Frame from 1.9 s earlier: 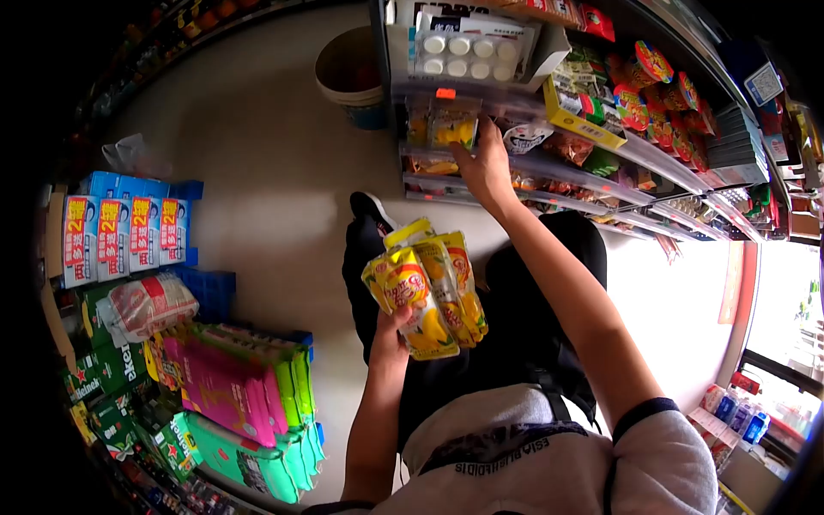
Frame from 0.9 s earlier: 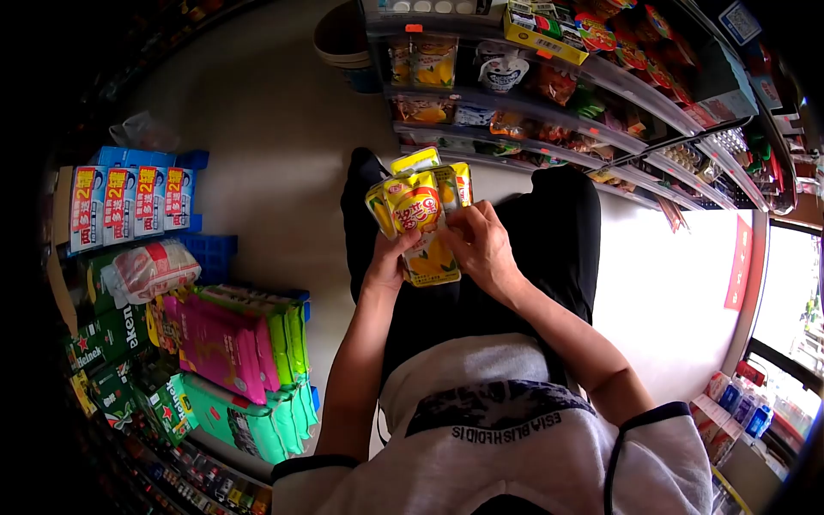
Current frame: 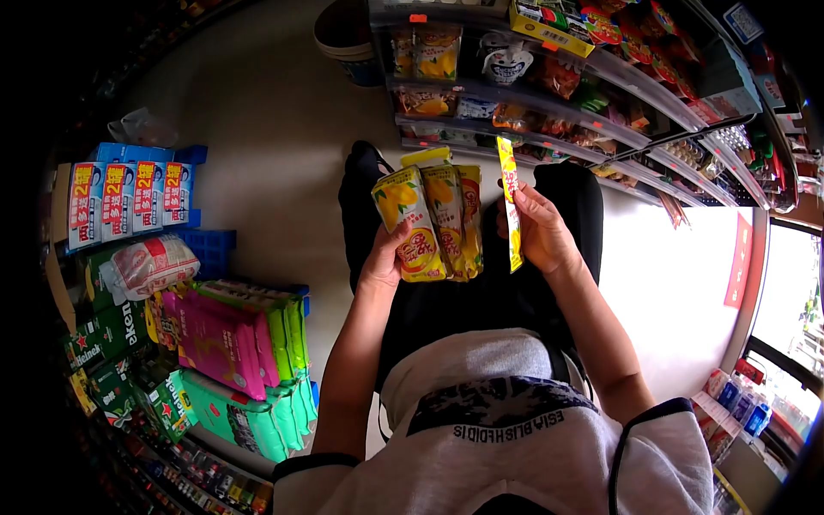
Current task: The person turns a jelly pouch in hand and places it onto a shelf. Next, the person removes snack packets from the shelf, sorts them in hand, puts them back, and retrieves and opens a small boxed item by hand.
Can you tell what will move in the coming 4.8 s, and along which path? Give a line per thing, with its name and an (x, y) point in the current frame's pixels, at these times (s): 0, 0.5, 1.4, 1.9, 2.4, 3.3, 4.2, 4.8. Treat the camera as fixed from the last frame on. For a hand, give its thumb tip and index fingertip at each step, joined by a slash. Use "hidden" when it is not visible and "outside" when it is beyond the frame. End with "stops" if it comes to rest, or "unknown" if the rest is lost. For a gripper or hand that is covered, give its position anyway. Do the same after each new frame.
stack of yellow mango snack packets: (427, 219) (458, 304) (472, 307) (454, 312) (459, 324) (461, 300) (424, 286) (423, 272)
yellow mango snack packets: (510, 203) (446, 251) (462, 295) (455, 292) (479, 269) (546, 205) (478, 260) (500, 193)
left hand: (406, 223)/(414, 201) (444, 268)/(461, 241) (453, 228)/(494, 263) (452, 228)/(491, 270) (450, 233)/(474, 277) (451, 316)/(471, 262) (421, 307)/(416, 242) (412, 296)/(406, 238)
right hand: (520, 187)/(507, 186) (475, 262)/(449, 215) (497, 357)/(477, 346) (467, 323)/(438, 306) (457, 296)/(434, 276) (560, 218)/(546, 166) (492, 250)/(470, 238) (514, 178)/(495, 177)

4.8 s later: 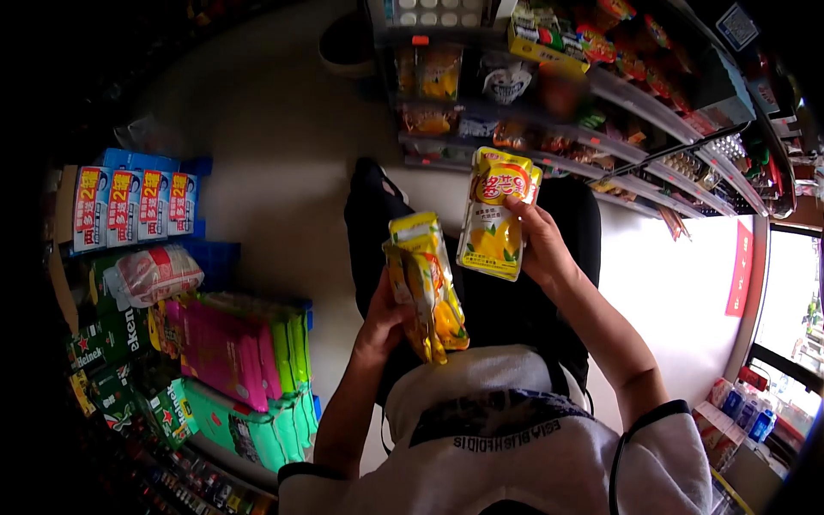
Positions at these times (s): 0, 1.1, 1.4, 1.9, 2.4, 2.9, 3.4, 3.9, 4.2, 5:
stack of yellow mango snack packets: (425, 288) (417, 269) (419, 267) (419, 253) (438, 267) (446, 270) (443, 265) (438, 274) (446, 275) (445, 279)
yellow mango snack packets: (498, 212) (413, 77) (413, 80) (416, 72) stops
yellow mango snack packets: hidden hidden hidden hidden (451, 282) (455, 282) (463, 274) (501, 271) (524, 274) (513, 292)
left hand: (414, 312)/(409, 255) (400, 293)/(403, 243) (400, 286)/(399, 241) (426, 269)/(404, 231) (446, 288)/(422, 247) (456, 297)/(427, 243) (458, 291)/(420, 232) (448, 283)/(416, 235) (452, 285)/(421, 233) (455, 290)/(419, 239)
right hand: (512, 198)/(494, 196) (415, 56)/(415, 55) (421, 70)/(430, 61) (452, 256)/(448, 226) (474, 294)/(481, 240) (475, 296)/(475, 277) (497, 276)/(489, 272) (528, 264)/(520, 263) (545, 269)/(527, 249) (534, 307)/(534, 252)

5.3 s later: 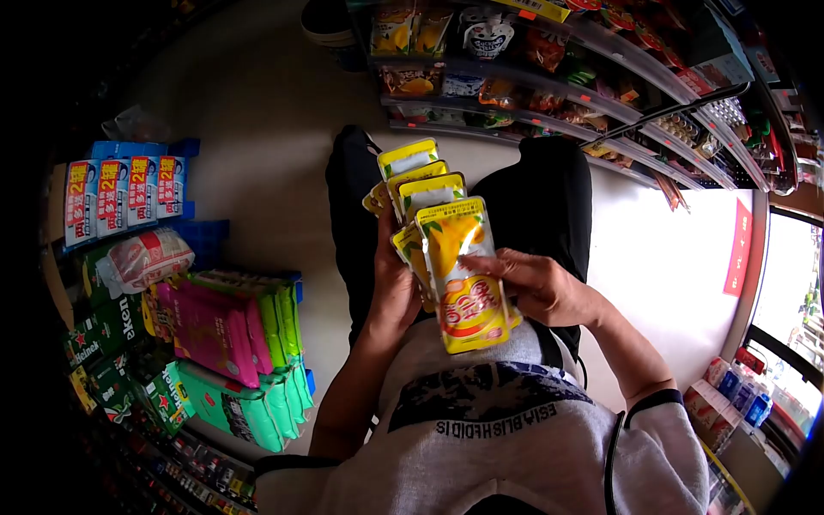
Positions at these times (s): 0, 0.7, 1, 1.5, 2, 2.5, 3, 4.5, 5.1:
stack of yellow mango snack packets: (420, 200) (407, 189) (396, 190) (397, 191) (395, 190) (395, 192) (395, 189) (411, 205) (419, 226)
yellow mango snack packets: (463, 274) (500, 211) (494, 183) (550, 143) (535, 129) (533, 133) (529, 134) (518, 183) (499, 184)
left hand: (426, 237)/(400, 192) (431, 229)/(407, 185) (411, 243)/(403, 201) (402, 240)/(401, 201) (405, 245)/(403, 204) (406, 245)/(402, 202) (405, 244)/(402, 202) (415, 243)/(408, 192) (414, 242)/(408, 193)
right hand: (524, 297)/(469, 260) (501, 221)/(488, 203) (523, 141)/(473, 141) (583, 115)/(520, 88) (572, 103)/(513, 80) (568, 106)/(513, 83) (564, 107)/(510, 87) (573, 136)/(466, 115) (511, 190)/(467, 150)

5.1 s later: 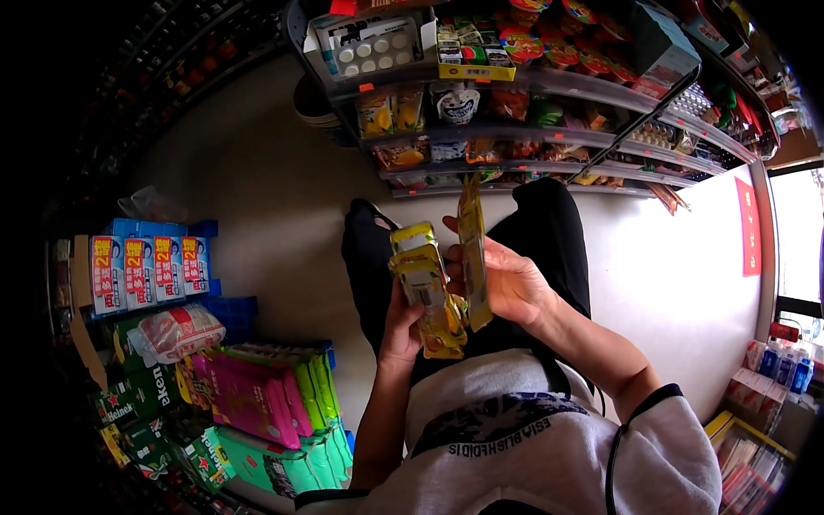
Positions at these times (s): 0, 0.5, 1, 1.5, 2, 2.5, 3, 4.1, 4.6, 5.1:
stack of yellow mango snack packets: (426, 291) (423, 288) (411, 278) (414, 275) (423, 283) (434, 276) (441, 273) (421, 303) (411, 285) (425, 293)
yellow mango snack packets: (472, 252) (421, 154) (400, 113) (399, 114) (409, 109) stops
yellow mango snack packets: hidden hidden hidden hidden hidden (443, 291) (460, 288) (474, 276) (442, 309) (450, 299)
left hand: (422, 305)/(413, 263) (417, 302)/(413, 262) (405, 293)/(403, 258) (407, 289)/(405, 254) (418, 296)/(407, 259) (439, 290)/(415, 257) (441, 310)/(384, 256) (397, 298)/(428, 273) (406, 291)/(428, 271) (422, 296)/(431, 272)
right hand: (487, 254)/(451, 224) (425, 156)/(421, 146) (402, 99)/(403, 85) (404, 107)/(408, 98) (425, 173)/(426, 155) (438, 308)/(447, 255) (455, 301)/(449, 256) (478, 275)/(478, 265) (465, 315)/(447, 319) (453, 303)/(453, 285)

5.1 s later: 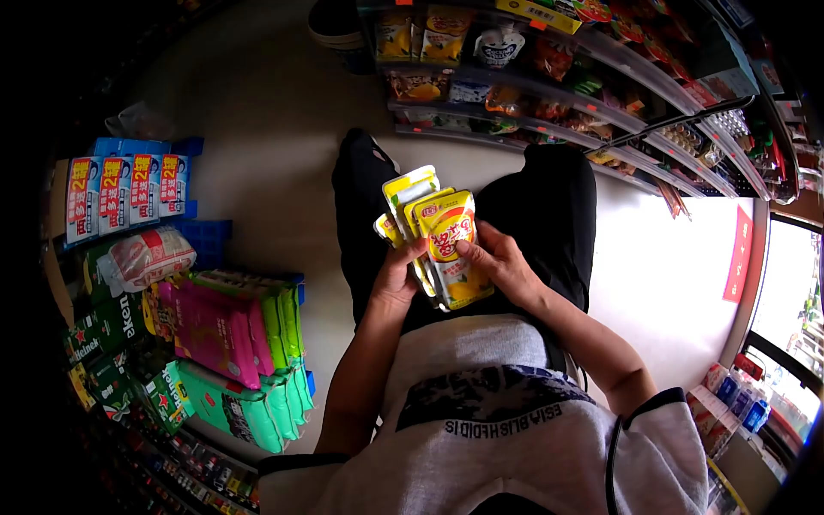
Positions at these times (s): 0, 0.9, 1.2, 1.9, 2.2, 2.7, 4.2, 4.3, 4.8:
stack of yellow mango snack packets: (425, 237) (428, 242) (427, 257) (435, 280) (438, 288) (436, 274) (409, 231) (407, 229) (405, 221)
yellow mango snack packets: (452, 248) (497, 217) (438, 242) (444, 231) (446, 230) (452, 221) (412, 52) (403, 44) (386, 41)
left hand: (423, 240)/(435, 215) (397, 218)/(434, 210) (399, 224)/(431, 216) unknown
right hand: (457, 254)/(456, 234) (488, 239)/(495, 211) (457, 272)/(437, 247) (466, 303)/(433, 223) (460, 279)/(432, 222) (464, 246)/(442, 210) (401, 38)/(421, 27) (402, 22)/(418, 10) (389, 27)/(392, 24)

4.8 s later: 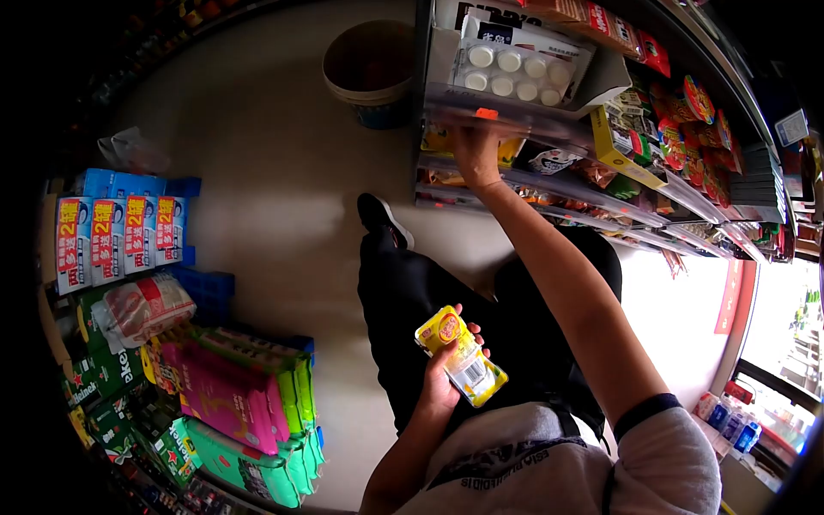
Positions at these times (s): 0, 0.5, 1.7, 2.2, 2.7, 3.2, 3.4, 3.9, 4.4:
stack of yellow mango snack packets: (461, 357) (464, 356) (462, 357) (467, 362) (466, 353) (469, 276) (481, 262) (491, 325) (534, 406)
yellow mango snack packets: (509, 151) (509, 151) (509, 151) (502, 148) (486, 153) (492, 150) (495, 148) (502, 145) (502, 145)
left hand: (454, 342)/(459, 311) (458, 344)/(462, 310) (457, 345)/(461, 312) (466, 350)/(468, 315) (463, 339)/(464, 306) (471, 263)/(469, 224) (477, 242)/(479, 206) (463, 300)/(486, 262) (526, 400)/(536, 342)
right hand: (444, 120)/(446, 114) (447, 142)/(463, 121) (438, 138)/(436, 134) (496, 165)/(512, 143) (496, 142)/(507, 145) (496, 140)/(504, 141) (498, 140)/(500, 141) (537, 315)/(536, 285) (561, 421)/(552, 376)

